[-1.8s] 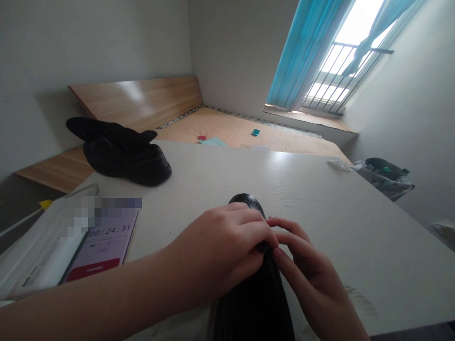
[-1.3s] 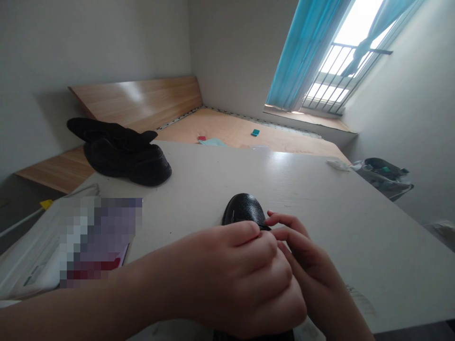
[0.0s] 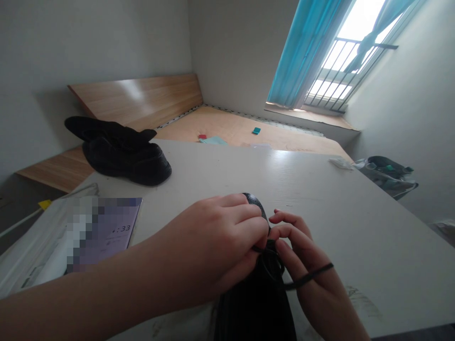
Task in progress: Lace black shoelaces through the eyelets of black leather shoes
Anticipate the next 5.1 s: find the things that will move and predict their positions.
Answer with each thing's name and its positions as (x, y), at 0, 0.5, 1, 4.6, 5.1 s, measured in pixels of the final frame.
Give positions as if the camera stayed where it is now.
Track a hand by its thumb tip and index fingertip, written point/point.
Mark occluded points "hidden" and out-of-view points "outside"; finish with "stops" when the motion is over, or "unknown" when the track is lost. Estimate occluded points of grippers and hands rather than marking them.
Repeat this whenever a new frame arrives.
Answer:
black leather shoe: (127, 162) (127, 162) (127, 162) (107, 159) (188, 199)
black insole: (110, 132) (110, 132) (110, 132) (68, 113) (198, 178)
black shoelace: (283, 275) (272, 246) (282, 258) hidden hidden
left hand: (259, 245)/(257, 253) (249, 245)/(240, 253) (284, 258)/(265, 268) (163, 166)/(164, 156) (206, 245)/(224, 253)
right hand: (274, 242)/(265, 245) (283, 231)/(276, 243) (289, 250)/(274, 252) unknown

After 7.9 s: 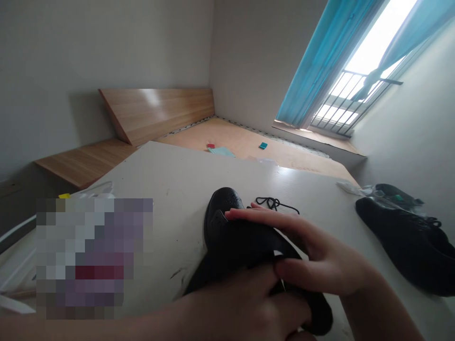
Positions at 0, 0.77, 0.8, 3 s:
black leather shoe: (227, 227) (256, 283) (256, 283) (244, 298)
black insole: (256, 254) (270, 221) (272, 221) (293, 332)
left hand: (301, 338)/outside (246, 250)/(243, 243) (245, 249)/(243, 244) (227, 242)/(246, 225)
right hand: (268, 269)/(237, 216) (256, 210)/(255, 202) (256, 209)/(255, 197) (249, 245)/(248, 253)

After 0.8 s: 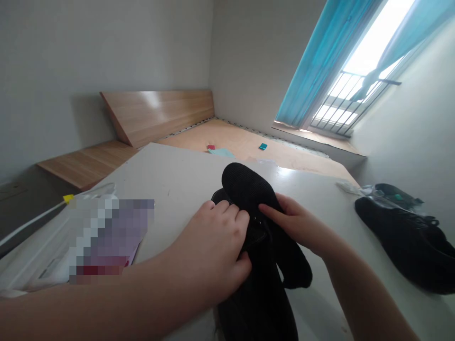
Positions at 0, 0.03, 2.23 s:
black leather shoe: (255, 279) (255, 280) (243, 294)
black insole: (269, 220) (270, 220) (291, 326)
left hand: (245, 248)/(242, 242) (244, 247)/(242, 242) (227, 240)/(245, 224)
right hand: (255, 209)/(254, 202) (254, 208)/(254, 197) (248, 243)/(247, 251)

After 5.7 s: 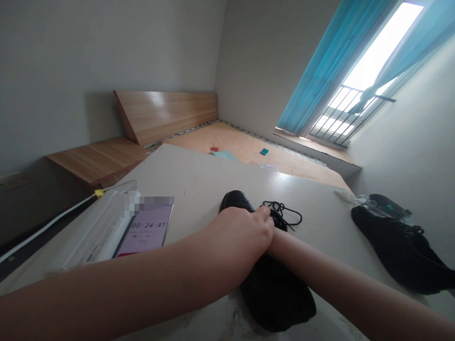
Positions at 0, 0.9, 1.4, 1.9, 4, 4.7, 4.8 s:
black leather shoe: hidden (268, 271) (270, 267) (263, 251) (264, 257) stops
black shoelace: (282, 213) (282, 213) (282, 213) (282, 213) (248, 148) (267, 214) (273, 217)

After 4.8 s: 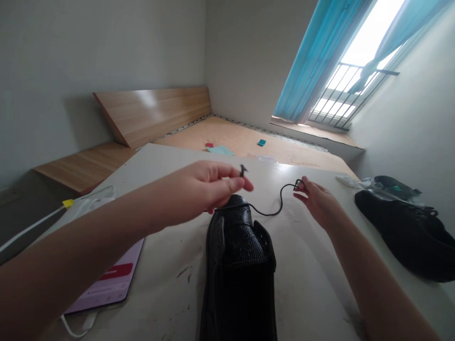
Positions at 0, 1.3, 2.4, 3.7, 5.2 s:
black shoelace: (263, 213) (253, 213) (265, 214) (267, 239) (273, 248)
left hand: (248, 181)/(248, 197) (246, 221)/(236, 233) (249, 232)/(255, 231) (249, 207)/(210, 226) (214, 220)/(205, 235)
right hand: (302, 177)/(298, 182) (263, 228)/(265, 240) (260, 233)/(269, 246) (254, 221)/(249, 231) (228, 221)/(227, 228)

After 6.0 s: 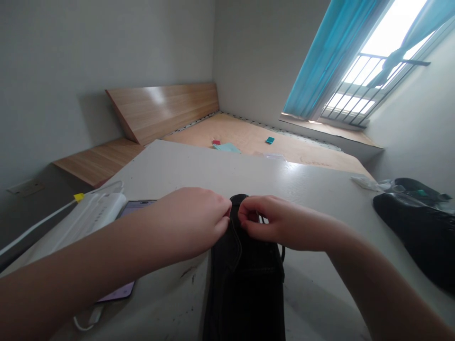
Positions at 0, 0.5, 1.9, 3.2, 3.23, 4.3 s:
black shoelace: (282, 252) (275, 231) (273, 224) (278, 230) (278, 232) hidden
left hand: (228, 217)/(216, 232) (272, 196)/(264, 217) (261, 200)/(251, 199) (271, 185)/(261, 205) (274, 184)/(263, 206) unknown
right hand: (244, 227)/(247, 232) (273, 196)/(273, 206) (256, 202)/(268, 212) (262, 193)/(262, 220) (265, 193)/(268, 224) unknown

